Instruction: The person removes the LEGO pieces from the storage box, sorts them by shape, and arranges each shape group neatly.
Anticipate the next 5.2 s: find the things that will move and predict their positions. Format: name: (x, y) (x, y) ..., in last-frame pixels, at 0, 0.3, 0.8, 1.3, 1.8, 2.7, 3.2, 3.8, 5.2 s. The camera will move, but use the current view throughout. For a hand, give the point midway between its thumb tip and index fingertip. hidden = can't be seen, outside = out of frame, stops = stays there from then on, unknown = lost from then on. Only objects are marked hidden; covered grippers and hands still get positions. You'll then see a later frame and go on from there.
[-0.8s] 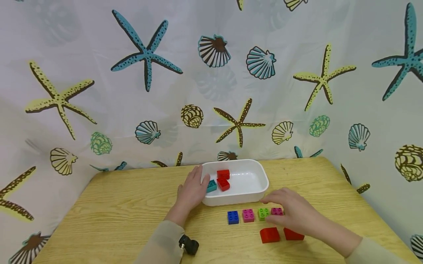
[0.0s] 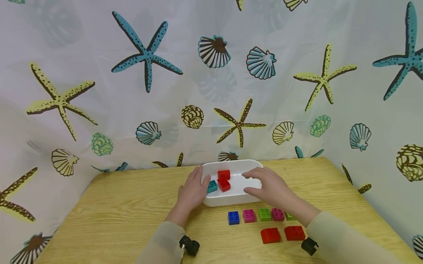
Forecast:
red curved LEGO brick: (224, 184) (224, 184) (224, 184) (224, 183) (224, 185) (224, 184) (226, 182) (228, 183) (233, 181)
right hand: (229, 178) (222, 175) (217, 174) (214, 175) (213, 178) (214, 183) (216, 180) (219, 179) (221, 179)

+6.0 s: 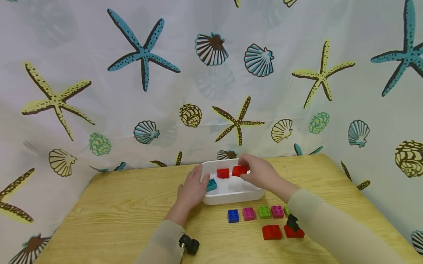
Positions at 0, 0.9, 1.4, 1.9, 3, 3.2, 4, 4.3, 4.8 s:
red curved LEGO brick: (239, 171) (249, 196) (250, 216) (250, 231) (252, 233) stops
right hand: (226, 168) (234, 191) (235, 210) (235, 222) (236, 226) (235, 226) (233, 175) (225, 165) (215, 166)

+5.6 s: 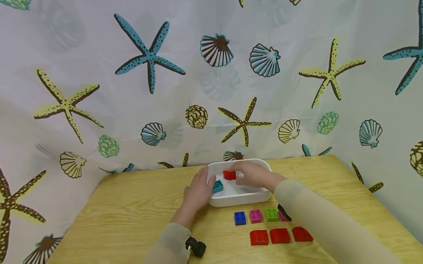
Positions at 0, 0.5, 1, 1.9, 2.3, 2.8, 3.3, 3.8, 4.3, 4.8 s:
red curved LEGO brick: (229, 175) (231, 176) (234, 178) (236, 179) (237, 179) (241, 173) (245, 174) (242, 189) (239, 210) (238, 232)
right hand: (219, 172) (218, 174) (220, 175) (223, 176) (224, 175) (227, 169) (231, 171) (229, 184) (226, 203) (225, 223)

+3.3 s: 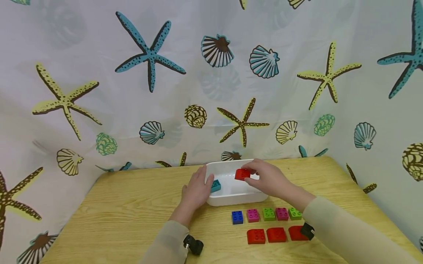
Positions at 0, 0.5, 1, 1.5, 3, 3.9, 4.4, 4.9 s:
red curved LEGO brick: (243, 174) (240, 189) (237, 209) (236, 231) (235, 236) stops
right hand: (229, 171) (227, 183) (224, 202) (223, 222) (223, 224) (220, 178) (213, 174) (207, 177)

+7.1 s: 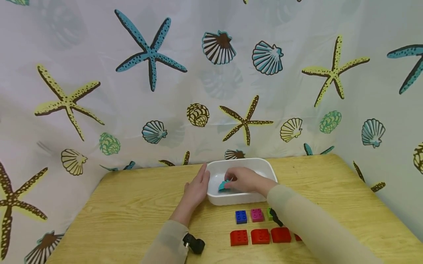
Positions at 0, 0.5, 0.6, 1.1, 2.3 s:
right hand: (213, 179) (217, 178) (218, 176) (222, 177) unknown

